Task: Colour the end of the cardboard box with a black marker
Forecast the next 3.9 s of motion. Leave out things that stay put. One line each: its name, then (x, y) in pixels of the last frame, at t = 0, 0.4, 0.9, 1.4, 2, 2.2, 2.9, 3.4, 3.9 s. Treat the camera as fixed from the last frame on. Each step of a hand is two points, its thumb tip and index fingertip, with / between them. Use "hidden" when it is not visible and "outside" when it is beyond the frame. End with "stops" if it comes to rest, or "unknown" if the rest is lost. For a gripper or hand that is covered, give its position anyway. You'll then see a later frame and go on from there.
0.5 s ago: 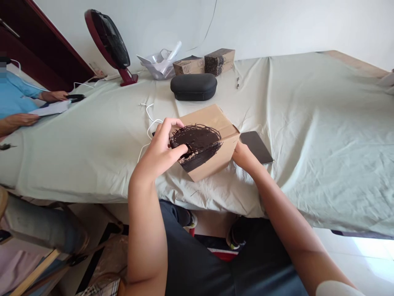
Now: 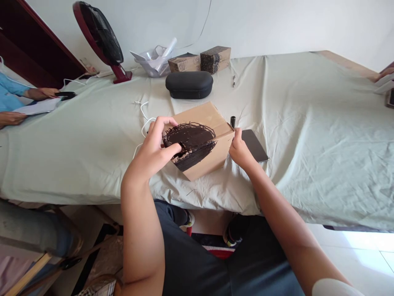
cardboard box with black scribbled patch: (198, 141) (198, 140) (202, 138) (203, 138) (191, 135) (189, 134) (191, 132) (189, 132) (194, 128)
black marker: (233, 125) (273, 135) (226, 183) (219, 192) (226, 203) (222, 198) (231, 189) (243, 168) (248, 139)
left hand: (177, 147)/(177, 127) (177, 147)/(177, 127) (180, 148)/(180, 127) (183, 148)/(182, 128) (193, 149)/(172, 142) (199, 153)/(172, 147) (199, 144)/(184, 120) (203, 151)/(187, 121) (215, 153)/(197, 126)
right hand: (226, 140)/(228, 131) (254, 131)/(248, 123) (210, 173)/(207, 171) (202, 180)/(202, 181) (208, 185)/(209, 190) (208, 178)/(206, 183) (214, 168)/(210, 172) (215, 154)/(215, 154) (214, 135)/(217, 141)

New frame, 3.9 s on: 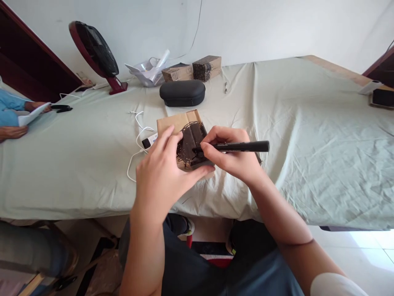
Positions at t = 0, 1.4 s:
cardboard box with black scribbled patch: (183, 138) (190, 147)
black marker: (233, 147) (225, 192)
left hand: (205, 161)/(187, 136) (186, 167)/(190, 145)
right hand: (201, 145)/(204, 151) (206, 181)/(211, 184)

